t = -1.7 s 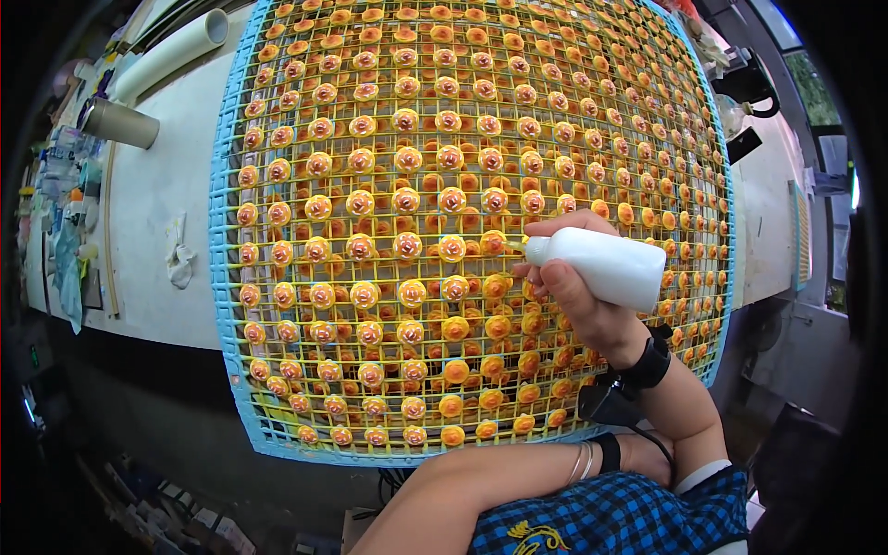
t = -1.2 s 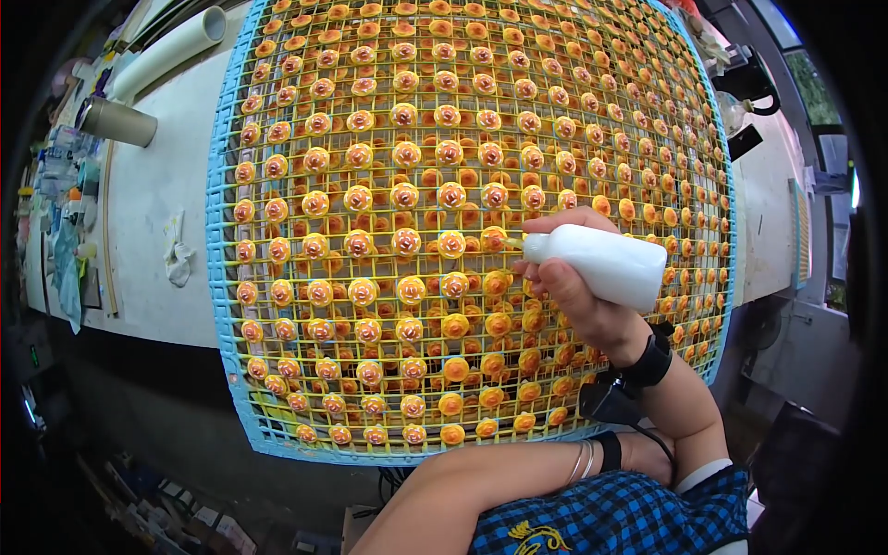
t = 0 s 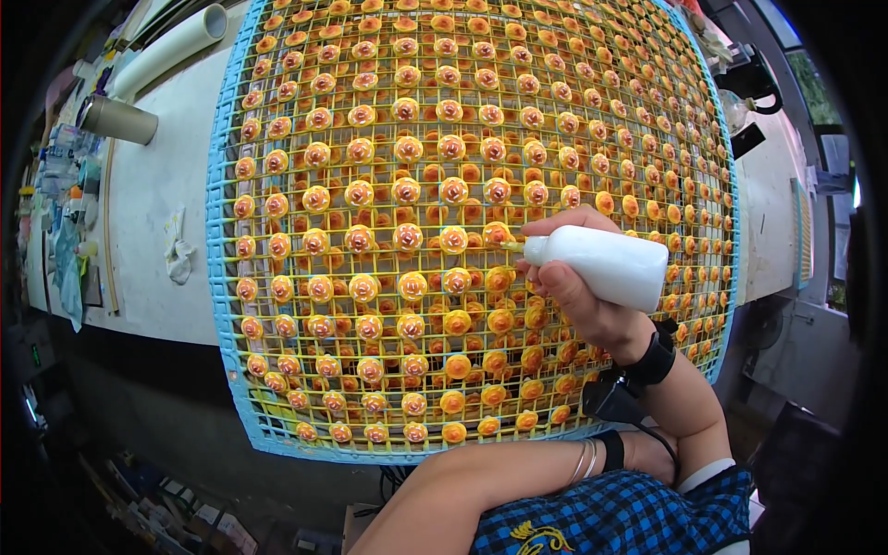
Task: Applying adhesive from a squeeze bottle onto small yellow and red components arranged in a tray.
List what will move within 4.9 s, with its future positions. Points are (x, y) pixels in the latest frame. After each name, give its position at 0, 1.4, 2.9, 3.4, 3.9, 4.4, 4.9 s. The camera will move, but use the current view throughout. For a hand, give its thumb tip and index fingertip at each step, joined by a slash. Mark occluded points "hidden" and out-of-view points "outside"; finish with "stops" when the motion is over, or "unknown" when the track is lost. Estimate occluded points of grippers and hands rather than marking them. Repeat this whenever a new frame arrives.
white squeeze bottle: (602, 265) (614, 261) stops
right hand: (538, 273)/(542, 240) (552, 265)/(552, 247) (558, 251)/(560, 230) (559, 250)/(559, 233) unknown

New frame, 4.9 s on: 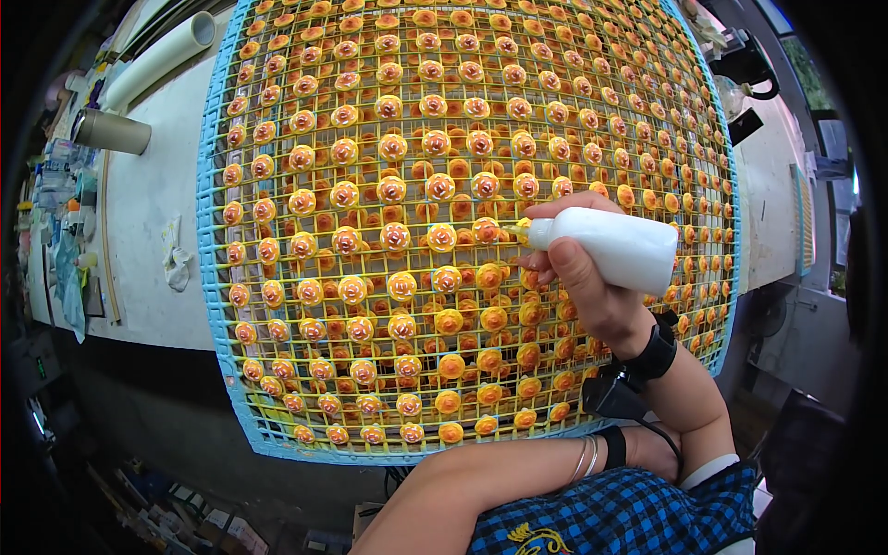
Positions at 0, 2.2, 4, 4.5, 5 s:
white squeeze bottle: (610, 248) (603, 255) (657, 253) (640, 238) (635, 240)
right hand: (547, 250)/(544, 227) (542, 263)/(540, 241) (604, 249)/(596, 237) (586, 232)/(585, 225) (579, 235)/(581, 227)

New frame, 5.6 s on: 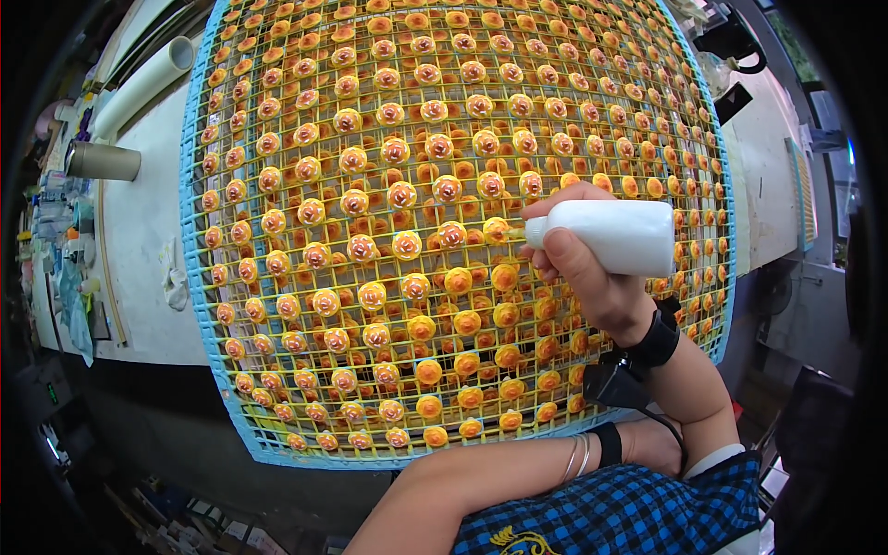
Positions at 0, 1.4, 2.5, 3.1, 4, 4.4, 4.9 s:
white squeeze bottle: (608, 236) (613, 236) (616, 232) (620, 230) (670, 210) (778, 216) (785, 248)
left hand: (671, 473)/(667, 468) (669, 473)/(666, 469) (667, 474)/(664, 469) (666, 474)/(665, 469) (659, 474)/(658, 469) (662, 469)/(656, 461) (510, 271)/(512, 237)
right hand: (544, 242)/(544, 229) (548, 242)/(552, 236) (551, 243)/(559, 237) (555, 236)/(565, 237) (651, 181)/(593, 183) (791, 190)/(725, 171) (799, 228)/(759, 209)

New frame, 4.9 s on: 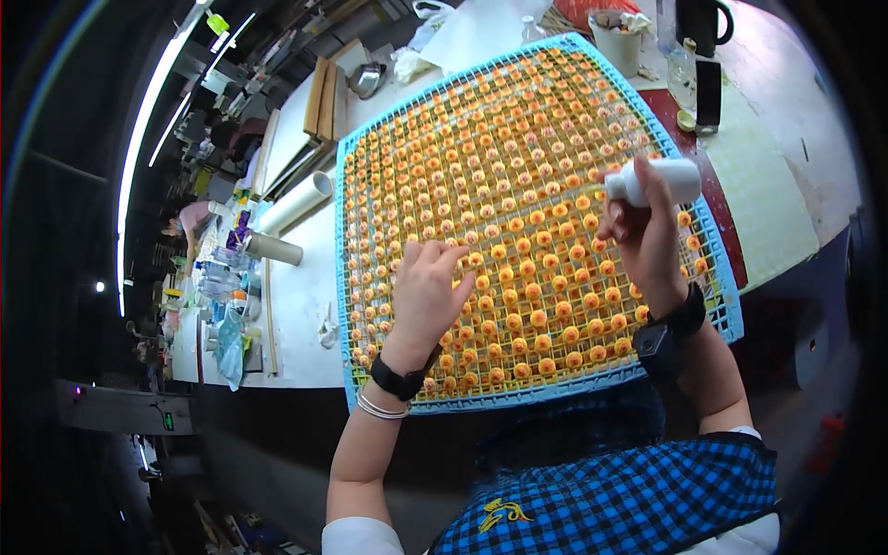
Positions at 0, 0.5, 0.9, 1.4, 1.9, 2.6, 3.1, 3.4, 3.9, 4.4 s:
white squeeze bottle: (658, 182) (651, 192) (648, 187) (706, 179) (802, 242) (825, 269) (804, 258) (797, 252) (773, 244) (774, 237)
small yellow and red flower piece: (491, 230) (477, 260) (303, 327) (306, 330) stops
left hand: (474, 272)/(469, 255) (479, 269)/(473, 258) (315, 342)/(300, 325) (433, 400)/(428, 388) (482, 416)/(479, 396) (694, 306)/(691, 296) (693, 309)/(696, 299) (697, 308)/(701, 288) (709, 354)/(700, 317) (448, 41)/(442, 45)
right hand: (650, 156)/(607, 173) (650, 168)/(609, 184) (650, 161)/(607, 178) (721, 150)/(673, 155) (813, 217)/(775, 212) (837, 255)/(815, 248) (813, 239)/(789, 240) (805, 233)/(781, 240) (778, 225)/(754, 236) (781, 222)/(760, 229)

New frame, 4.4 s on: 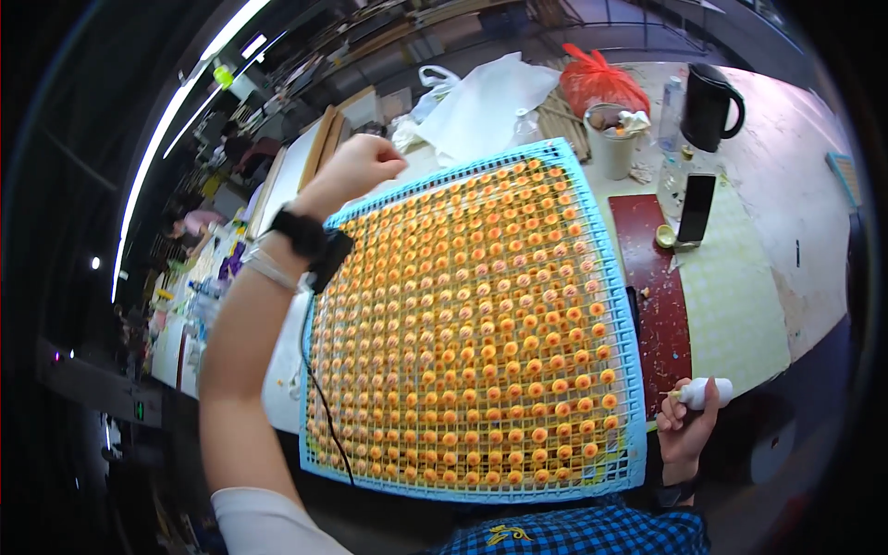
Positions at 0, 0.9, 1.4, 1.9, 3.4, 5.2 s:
white squeeze bottle: (706, 394) (738, 405) (721, 393) (659, 436) (436, 412) (443, 378)
small yellow and red flower piece: hidden (501, 149) (207, 459) (403, 383) (412, 376) (412, 376)
left hand: (408, 171)/(405, 170) (509, 158)/(501, 150) (223, 460)/(214, 435) (411, 389)/(407, 379) (582, 540)/(580, 536) outside
right hand: (721, 377)/(693, 385) (755, 394)/(732, 390) (746, 374)/(712, 380) (688, 417)/(643, 422) (413, 406)/(423, 399) (423, 382)/(432, 373)

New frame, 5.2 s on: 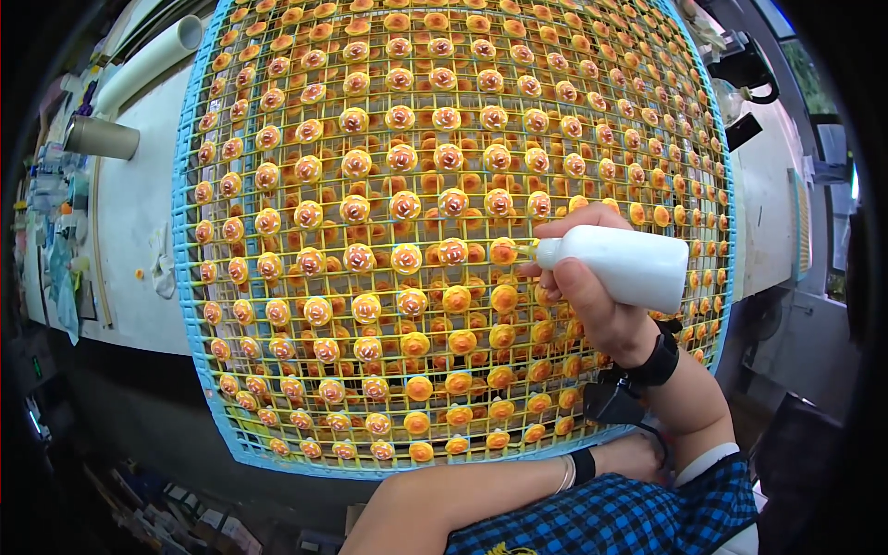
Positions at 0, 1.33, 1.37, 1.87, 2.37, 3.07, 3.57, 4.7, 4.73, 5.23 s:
white squeeze bottle: (619, 266) (614, 274) (614, 274) (632, 283) (622, 280) (628, 273) (631, 267) (631, 264) (632, 265) (621, 265)
right hand: (552, 269)/(553, 244) (548, 285)/(552, 255) (548, 285)/(553, 255) (566, 289)/(568, 272) (560, 288)/(561, 268) (563, 278)/(565, 265) (573, 266)/(569, 259) (567, 265)/(570, 246) (568, 266)/(569, 245) (557, 269)/(557, 243)

